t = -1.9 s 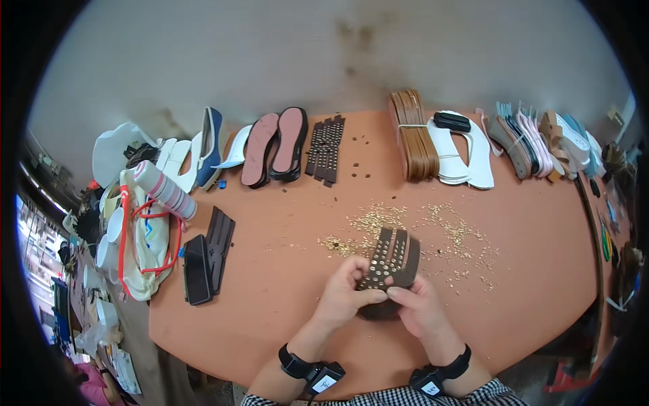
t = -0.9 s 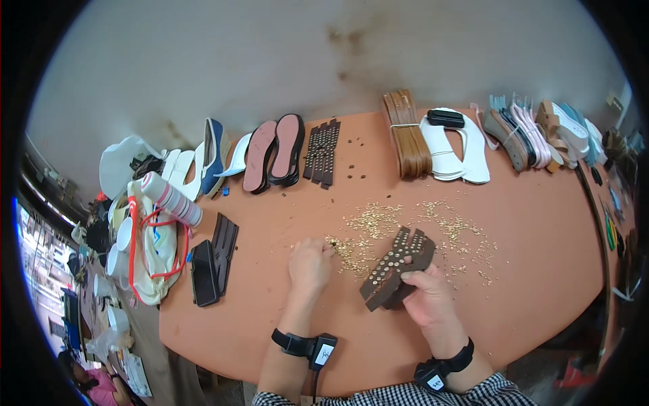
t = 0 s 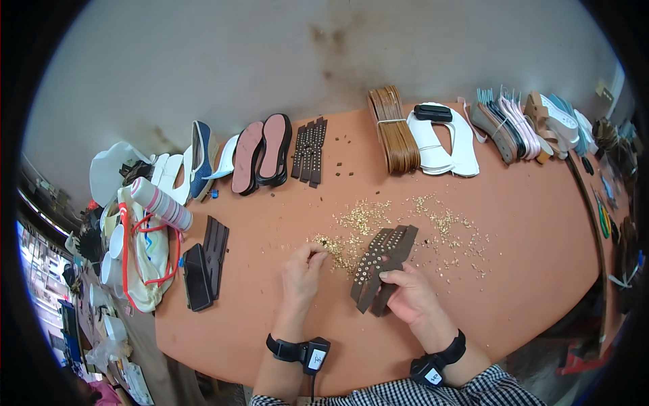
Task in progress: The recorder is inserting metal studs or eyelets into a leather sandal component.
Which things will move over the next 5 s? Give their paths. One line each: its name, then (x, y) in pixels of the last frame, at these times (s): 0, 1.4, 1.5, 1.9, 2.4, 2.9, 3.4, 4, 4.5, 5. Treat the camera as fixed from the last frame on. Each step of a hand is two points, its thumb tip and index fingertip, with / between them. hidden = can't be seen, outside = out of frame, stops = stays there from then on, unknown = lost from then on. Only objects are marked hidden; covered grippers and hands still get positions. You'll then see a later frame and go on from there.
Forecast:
left hand: (322, 256)/(323, 254) (327, 251)/(323, 250) (324, 251)/(321, 250) (333, 259)/(331, 257) (367, 283)/(364, 281) (373, 288)/(365, 283) (370, 285)/(355, 259) (372, 287)/(360, 246) (366, 286)/(366, 259) (364, 282)/(366, 262)
right hand: (383, 272)/(383, 258) (395, 265)/(396, 250) (391, 268)/(390, 252) (384, 273)/(383, 262) (382, 275)/(385, 260) (378, 282)/(380, 261) (378, 283)/(379, 264) (380, 284)/(378, 264) (376, 287)/(373, 266) (374, 286)/(373, 269)

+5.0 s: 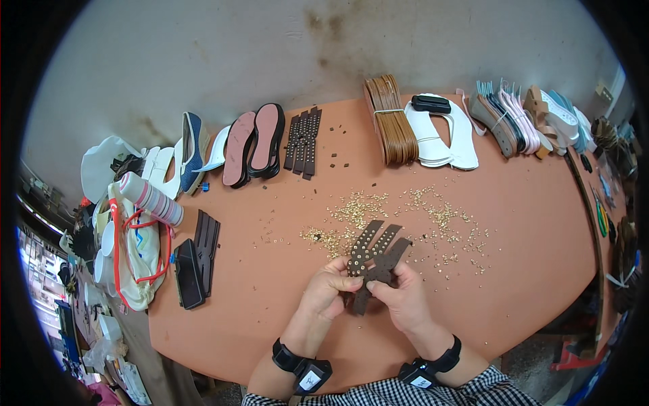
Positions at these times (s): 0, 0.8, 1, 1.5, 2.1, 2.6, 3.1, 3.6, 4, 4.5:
brown studded leather sandal upper: (372, 266) (373, 262) (373, 265) (397, 259) (386, 262) (386, 257) (391, 254) (387, 259) stops
left hand: (361, 278)/(362, 257) (366, 274)/(359, 258) (361, 270)/(360, 252) (316, 252)/(314, 245) (319, 247)/(315, 246) (319, 249)/(316, 247) (332, 256)/(333, 252) (362, 273)/(365, 274) (371, 278)/(369, 273) (371, 278)/(368, 274)
right hand: (371, 282)/(371, 265) (371, 278)/(372, 262) (374, 278)/(376, 260) (399, 263)/(400, 246) (385, 264)/(388, 252) (385, 264)/(387, 254) (387, 263)/(388, 255) (380, 272)/(381, 259) stops

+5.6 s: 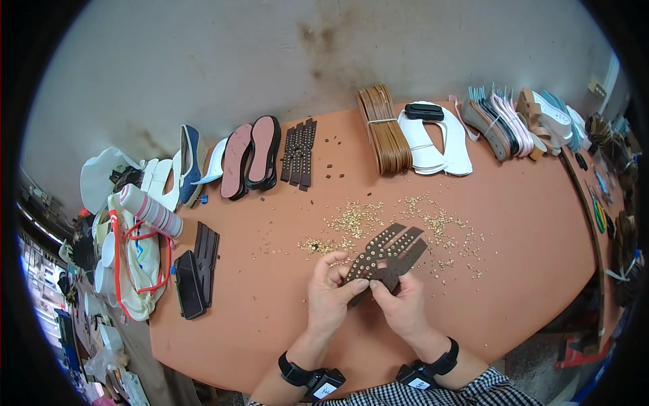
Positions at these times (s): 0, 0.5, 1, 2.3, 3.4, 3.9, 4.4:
left hand: (365, 281)/(346, 255) (361, 280)/(348, 267) (360, 283)/(349, 272) (363, 282)/(345, 272) (363, 277)/(348, 266) (359, 282)/(346, 269) (366, 281)/(343, 270)

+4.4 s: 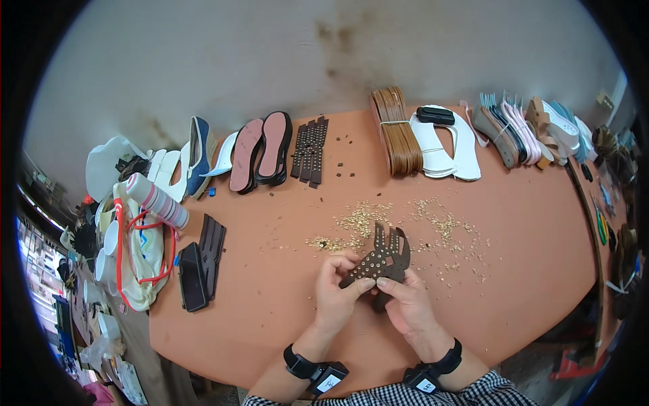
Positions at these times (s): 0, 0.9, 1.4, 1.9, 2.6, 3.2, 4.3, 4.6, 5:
brown studded leather sandal upper: (379, 266) (389, 267) (389, 266) (387, 265) (386, 266) (382, 269) (395, 266) (387, 267) (383, 268)
left hand: (374, 280)/(352, 268) (370, 279)/(367, 280) (371, 279)/(369, 279) (369, 279)/(360, 267) (373, 280)/(358, 265) (369, 277)/(350, 268) (340, 263)/(334, 263) (328, 258)/(323, 258) (325, 255)/(323, 252)

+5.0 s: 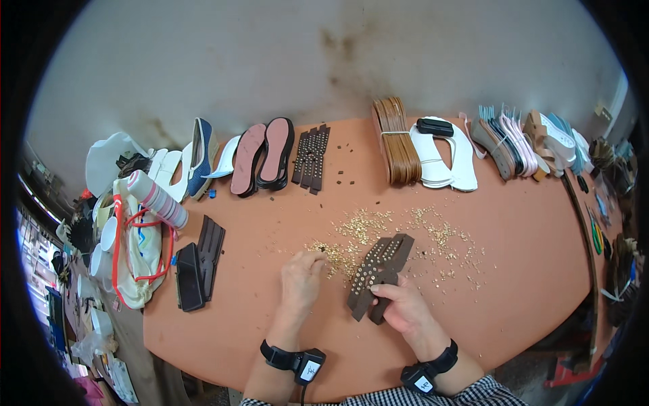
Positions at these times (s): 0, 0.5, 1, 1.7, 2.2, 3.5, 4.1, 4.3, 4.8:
left hand: (322, 260)/(320, 257) (325, 261)/(322, 262) (361, 286)/(356, 285) (369, 298)/(362, 295) (368, 296)/(362, 292) (367, 293)/(355, 269) (364, 294)/(345, 279) (364, 292)/(348, 273) (365, 296)/(351, 271)

